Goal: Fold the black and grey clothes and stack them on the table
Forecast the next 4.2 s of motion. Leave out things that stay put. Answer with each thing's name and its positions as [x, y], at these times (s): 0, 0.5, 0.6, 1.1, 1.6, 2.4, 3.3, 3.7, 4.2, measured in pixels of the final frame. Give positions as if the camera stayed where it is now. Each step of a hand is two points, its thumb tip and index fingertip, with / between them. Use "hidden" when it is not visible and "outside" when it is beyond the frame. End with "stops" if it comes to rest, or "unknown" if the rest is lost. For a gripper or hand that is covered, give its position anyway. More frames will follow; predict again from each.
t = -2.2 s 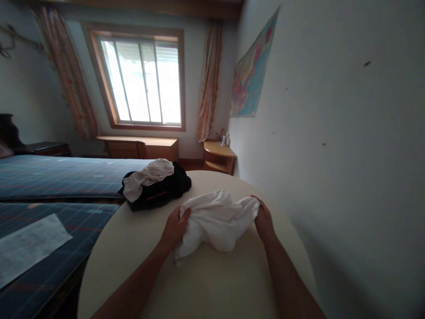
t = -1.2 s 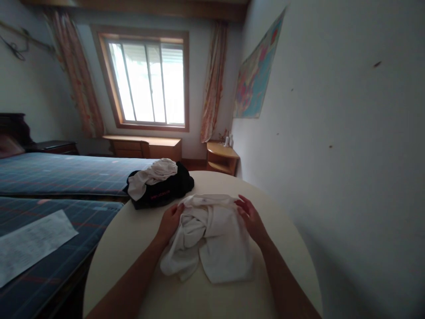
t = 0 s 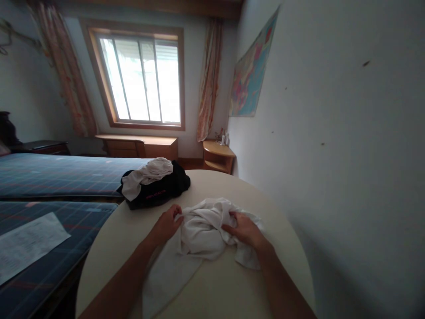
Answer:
white T-shirt: [205, 233] [208, 226] [210, 226] [209, 224] [214, 226] [213, 226] [215, 225] stops
left hand: [182, 216]/[181, 214] [189, 217]/[190, 209] [195, 224]/[196, 213] [179, 205]/[180, 205] [205, 248]/[211, 227] [192, 219]/[195, 213] [208, 249]/[214, 238] [207, 249]/[212, 230] [194, 236]/[201, 231]
right hand: [224, 224]/[227, 214] [238, 208]/[240, 202] [233, 213]/[234, 205] [262, 203]/[261, 200] [232, 215]/[234, 209] [240, 210]/[236, 206] [262, 200]/[255, 205] [227, 223]/[228, 214] [238, 204]/[238, 217]

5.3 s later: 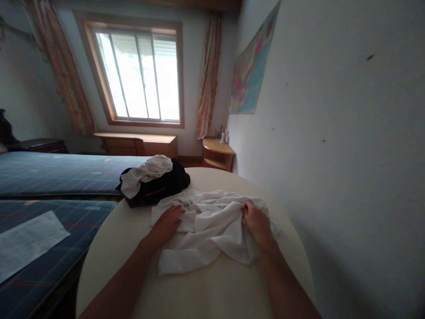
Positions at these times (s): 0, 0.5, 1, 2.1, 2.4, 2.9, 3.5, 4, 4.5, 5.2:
white T-shirt: [212, 227] [212, 224] [214, 223] [217, 211] [215, 209] [216, 213] [217, 229] [217, 226] [205, 236] [209, 228]
left hand: [178, 220]/[185, 213] [194, 233]/[198, 222] [187, 224]/[196, 212] [176, 208]/[178, 208] [181, 210]/[183, 208] [179, 204]/[180, 205] [165, 200]/[167, 201] [174, 206]/[169, 191] [163, 203]/[164, 188] [203, 237]/[202, 212]
right hand: [244, 208]/[244, 209] [220, 219]/[223, 207] [234, 222]/[228, 211] [218, 227]/[215, 223] [242, 198]/[245, 196] [250, 199]/[253, 195] [198, 283]/[205, 270] [196, 263]/[197, 260] [212, 223]/[210, 223] [232, 220]/[230, 214]

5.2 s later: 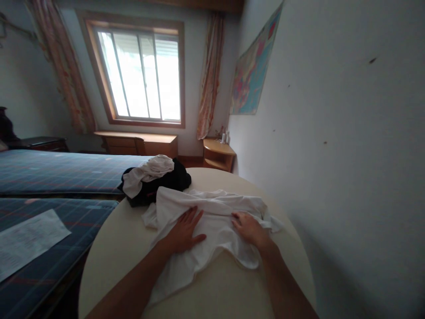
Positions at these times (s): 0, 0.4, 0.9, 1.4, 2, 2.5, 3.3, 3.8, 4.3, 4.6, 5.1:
white T-shirt: [210, 229] [211, 232] [217, 255] [215, 258] [212, 256] [211, 252] [206, 252] [209, 248] [209, 249] [204, 248] [210, 248]
left hand: [204, 237]/[203, 213] [197, 242]/[204, 220] [191, 276]/[203, 249] [196, 265]/[205, 240] [192, 248]/[198, 229] [183, 265]/[186, 245] [172, 231]/[164, 217] [190, 212]/[182, 203] [188, 222]/[185, 210] [179, 208]/[173, 200] [190, 209]/[184, 199]
right hand: [233, 221]/[231, 215] [239, 227]/[234, 221] [275, 261]/[270, 272] [250, 269]/[242, 241] [237, 258]/[231, 239] [240, 305]/[237, 264] [228, 265]/[236, 236] [224, 217]/[233, 208] [218, 222]/[224, 207] [216, 219]/[225, 202] [238, 206]/[247, 200]

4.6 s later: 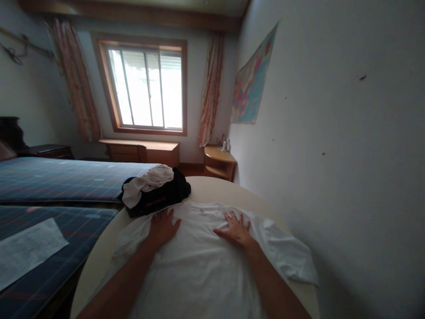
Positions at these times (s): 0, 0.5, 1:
left hand: [177, 219]/[172, 210] [189, 219]/[184, 210] [190, 221]/[188, 211]
right hand: [215, 231]/[225, 213] [238, 218]/[247, 211] [233, 217]/[228, 215]

